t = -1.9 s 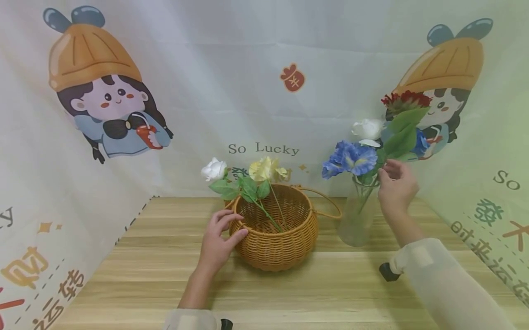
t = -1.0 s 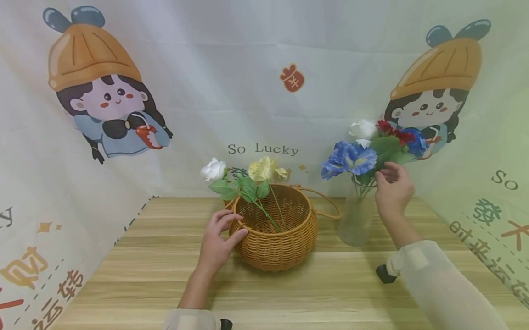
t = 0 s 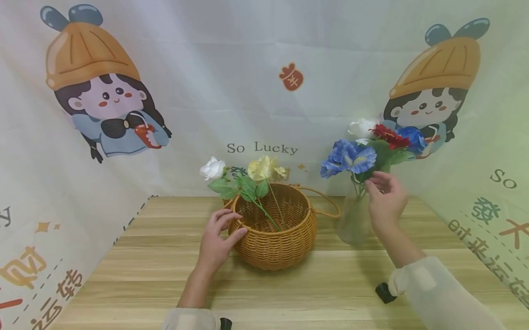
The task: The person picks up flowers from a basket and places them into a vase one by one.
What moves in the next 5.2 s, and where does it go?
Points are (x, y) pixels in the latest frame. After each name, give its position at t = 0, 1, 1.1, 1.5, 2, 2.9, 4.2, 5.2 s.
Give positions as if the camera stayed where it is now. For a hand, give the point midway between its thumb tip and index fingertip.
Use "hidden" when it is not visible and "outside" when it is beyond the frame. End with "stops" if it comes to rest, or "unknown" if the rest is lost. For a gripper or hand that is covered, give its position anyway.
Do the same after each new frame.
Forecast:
yellow flower: (264, 170) (264, 170) (264, 170) (264, 170) (264, 170) (264, 170) (270, 169) (264, 150)
right hand: (357, 176) (325, 189) (321, 189) (308, 184) (289, 183) (269, 188) (262, 197) (265, 191)

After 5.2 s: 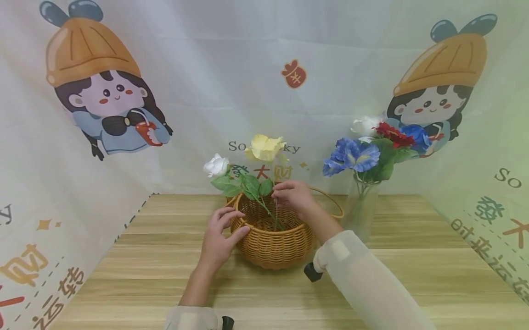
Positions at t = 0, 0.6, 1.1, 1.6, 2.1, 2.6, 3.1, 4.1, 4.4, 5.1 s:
yellow flower: (266, 148) (272, 140) (283, 130) (302, 119) (333, 106) (367, 97) (386, 84) (403, 67) (393, 79) (376, 100)
right hand: (267, 189) (270, 183) (278, 179) (291, 170) (310, 160) (336, 154) (355, 143) (370, 129) (365, 137) (353, 152)

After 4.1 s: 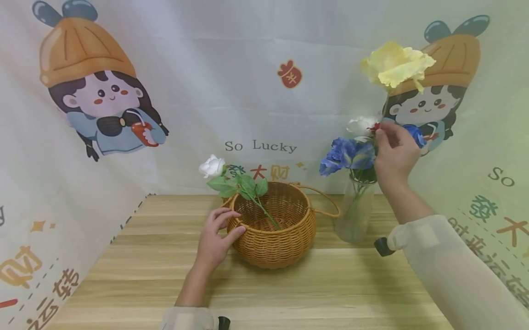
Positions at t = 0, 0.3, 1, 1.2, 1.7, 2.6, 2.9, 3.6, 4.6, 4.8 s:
yellow flower: (397, 67) (388, 79) (371, 100) (363, 106) (356, 116) (350, 124) (339, 128) (334, 134) (337, 139) (344, 146)
right hand: (365, 129) (360, 136) (349, 151) (347, 155) (344, 161) (341, 165) (340, 166) (337, 166) (339, 168) (339, 171)

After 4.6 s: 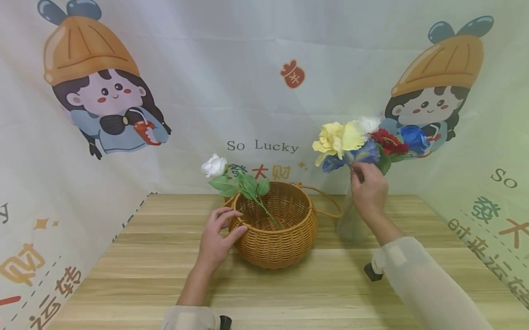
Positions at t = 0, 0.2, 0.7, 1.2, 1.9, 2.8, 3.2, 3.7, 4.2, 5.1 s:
yellow flower: (339, 139) (346, 147) (358, 163) (364, 170) stops
right hand: (341, 168) (341, 171) (349, 186) (354, 201) (361, 208) (337, 213) (322, 213) (305, 207) (290, 197) (267, 194)

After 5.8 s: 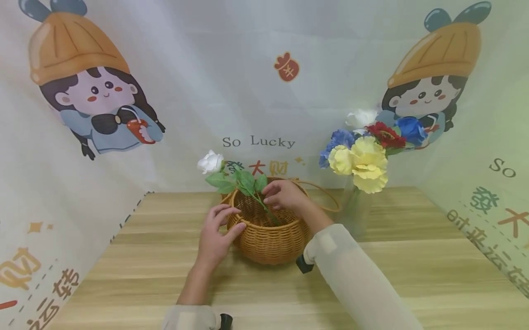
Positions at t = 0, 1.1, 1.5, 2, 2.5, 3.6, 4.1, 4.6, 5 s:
white rose with leafy stem: (235, 181) (236, 181) (237, 180) (243, 176) (250, 162) (286, 128) (314, 119) (369, 104) (389, 106)
right hand: (257, 195) (256, 204) (259, 203) (259, 199) (261, 190) (281, 167) (300, 160) (330, 155) (348, 158)

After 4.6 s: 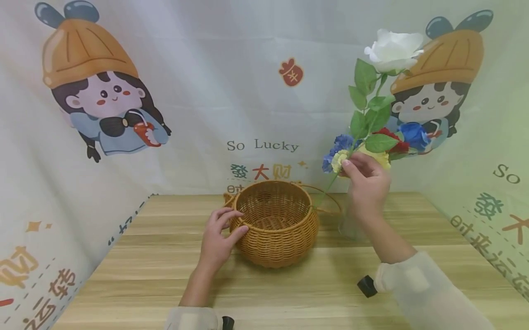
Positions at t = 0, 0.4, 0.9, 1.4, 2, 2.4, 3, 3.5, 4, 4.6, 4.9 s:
white rose with leafy stem: (372, 110) (392, 112) (417, 114) (449, 111) (472, 103) (467, 99) (454, 104) (443, 119) (442, 124) (436, 124) (434, 124)
right hand: (333, 159) (351, 162) (373, 165) (401, 157) (411, 144) (407, 137) (396, 142) (388, 153) (390, 158) (385, 160) (382, 162)

